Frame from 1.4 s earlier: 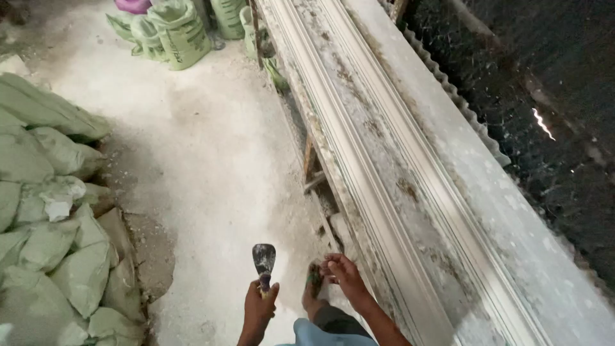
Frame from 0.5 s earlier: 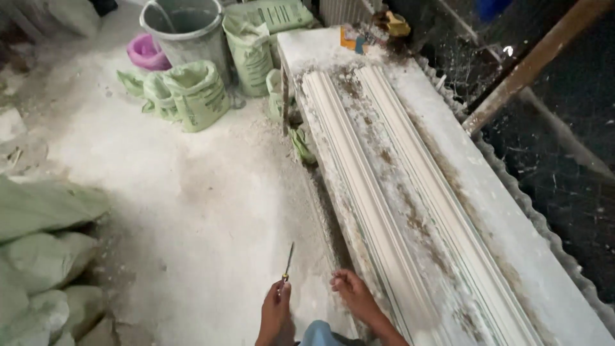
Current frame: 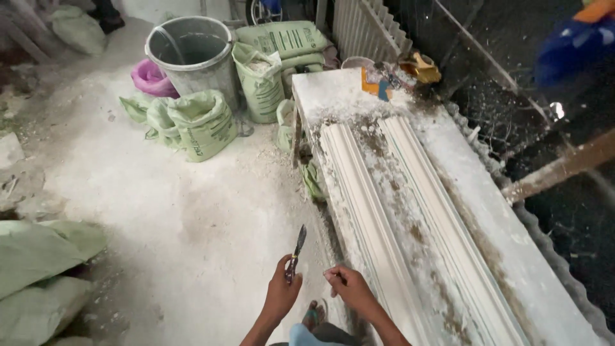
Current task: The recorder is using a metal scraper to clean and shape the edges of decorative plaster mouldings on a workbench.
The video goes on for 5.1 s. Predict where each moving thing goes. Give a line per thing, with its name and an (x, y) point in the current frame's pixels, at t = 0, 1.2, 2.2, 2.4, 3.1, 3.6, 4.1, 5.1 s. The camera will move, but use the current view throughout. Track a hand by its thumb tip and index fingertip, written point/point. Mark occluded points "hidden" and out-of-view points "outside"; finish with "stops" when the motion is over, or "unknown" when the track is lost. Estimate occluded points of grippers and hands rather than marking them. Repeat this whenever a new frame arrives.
metal scraper with purple handle: (296, 253) (326, 175) (336, 165) (334, 156) (334, 160) (332, 150) (327, 144) (324, 120)
left hand: (298, 278)/(291, 257) (326, 183)/(325, 166) (338, 190)/(333, 173) (336, 179)/(331, 163) (335, 184)/(331, 167) (333, 172)/(329, 157) (325, 165)/(323, 152) (320, 143)/(321, 125)
right hand: (330, 278)/(326, 279) (347, 177)/(354, 162) stops

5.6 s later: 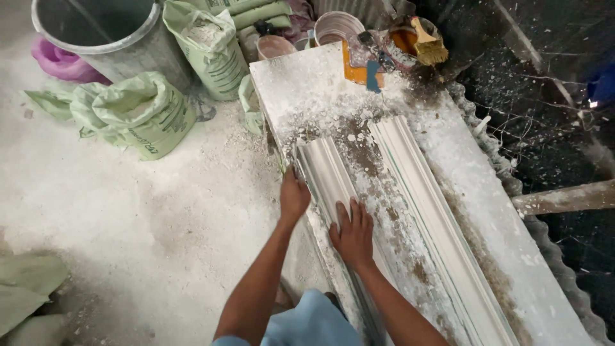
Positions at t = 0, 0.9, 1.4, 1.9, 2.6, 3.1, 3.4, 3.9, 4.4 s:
metal scraper with purple handle: (295, 163) (290, 201) (316, 214) (283, 171) (297, 169) (292, 213) (294, 207) (301, 178) (303, 177)
left hand: (302, 184)/(292, 166) (296, 217)/(288, 196) (322, 248)/(313, 223) (289, 199)/(280, 178) (301, 198)/(294, 177) (288, 235)/(285, 217) (282, 220)/(289, 204) (286, 173)/(293, 170) (289, 169)/(295, 167)
right hand: (334, 224)/(338, 202) (335, 224)/(339, 202) (334, 223)/(342, 202) (331, 221)/(335, 199) (330, 222)/(334, 200) (330, 224)/(335, 202) (333, 223)/(338, 201) (340, 257)/(356, 245) (333, 331)/(354, 342)

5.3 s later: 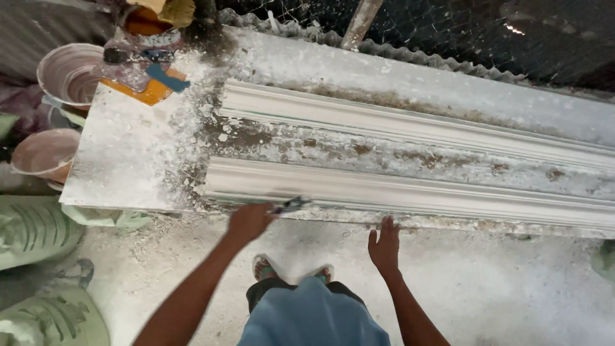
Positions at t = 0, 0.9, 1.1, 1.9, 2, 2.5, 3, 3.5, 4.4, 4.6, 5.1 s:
metal scraper with purple handle: (285, 207) (330, 208) (400, 215) (417, 215) (447, 219) (409, 207) (503, 222) (485, 226) (514, 221) (517, 222) (555, 224)
left hand: (272, 217)/(270, 208) (322, 218)/(317, 210) (391, 224)/(385, 217) (408, 224)/(401, 221) (437, 229)/(430, 226) (402, 216)/(392, 211) (497, 229)/(488, 225) (487, 239)/(469, 233) (511, 229)/(497, 223) (514, 231)/(501, 225) (552, 232)/(540, 226)
right hand: (371, 232)/(383, 215) (403, 234)/(420, 219) (424, 238)/(440, 221) (460, 239)/(474, 228) (460, 239)/(475, 229) (465, 251)/(462, 243) (505, 243)/(492, 240) (514, 245)/(507, 256) (540, 233)/(523, 230) (547, 233)/(532, 232) (571, 234)/(558, 234)

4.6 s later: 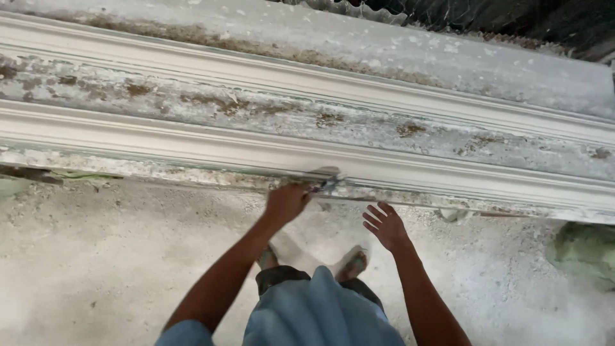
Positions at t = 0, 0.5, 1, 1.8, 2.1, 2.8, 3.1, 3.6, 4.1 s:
metal scraper with purple handle: (323, 185) (385, 191) (328, 185) (408, 200) (471, 210) (529, 214) (507, 213) (554, 217) (507, 209)
left hand: (311, 195)/(309, 189) (376, 200)/(369, 193) (319, 194)/(314, 187) (399, 211)/(390, 203) (461, 222)/(454, 213) (522, 223)/(513, 217) (504, 221)/(494, 213) (545, 223)/(535, 227) (501, 218)/(486, 209)
right hand: (386, 204)/(379, 203) (429, 207)/(421, 208) (443, 212)/(436, 213) (457, 225)/(447, 226) (477, 231)/(465, 231) (542, 230)/(530, 230) (573, 232)/(560, 230) (567, 229)/(551, 225) (583, 243)/(565, 238)

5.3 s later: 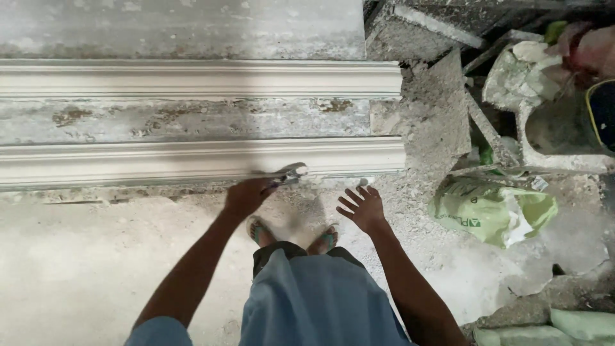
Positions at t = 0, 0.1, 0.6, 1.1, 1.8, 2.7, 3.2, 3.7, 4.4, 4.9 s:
metal scraper with purple handle: (283, 179) (304, 179) (294, 180) (311, 183) (394, 185) (346, 123) (333, 128) (371, 111) (363, 117) (301, 224)
left hand: (275, 189)/(270, 183) (294, 189)/(290, 181) (281, 196)/(275, 190) (299, 197)/(291, 193) (386, 196)/(379, 197) (332, 125)/(333, 126) (320, 134)/(310, 137) (364, 122)/(368, 112) (361, 140)/(360, 138) (305, 248)/(288, 227)
right hand: (368, 186)/(357, 186) (367, 185)/(355, 186) (372, 205)/(376, 203) (375, 213)/(381, 205) (396, 216)/(399, 209) (404, 215)/(402, 209) (396, 210)/(392, 206) (395, 214)/(391, 209) (391, 210)/(387, 206) (349, 231)/(358, 241)

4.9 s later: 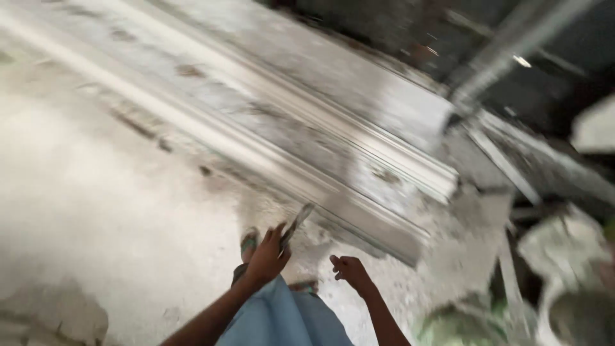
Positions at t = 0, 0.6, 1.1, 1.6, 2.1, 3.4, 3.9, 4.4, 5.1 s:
metal scraper with purple handle: (294, 226) (111, 240) outside outside outside outside outside outside outside
left hand: (287, 248)/(282, 222) (116, 245)/(112, 232) outside outside outside outside outside outside outside
right hand: (333, 258)/(335, 274) (160, 226)/(170, 230) outside/(3, 166) outside outside outside outside outside outside

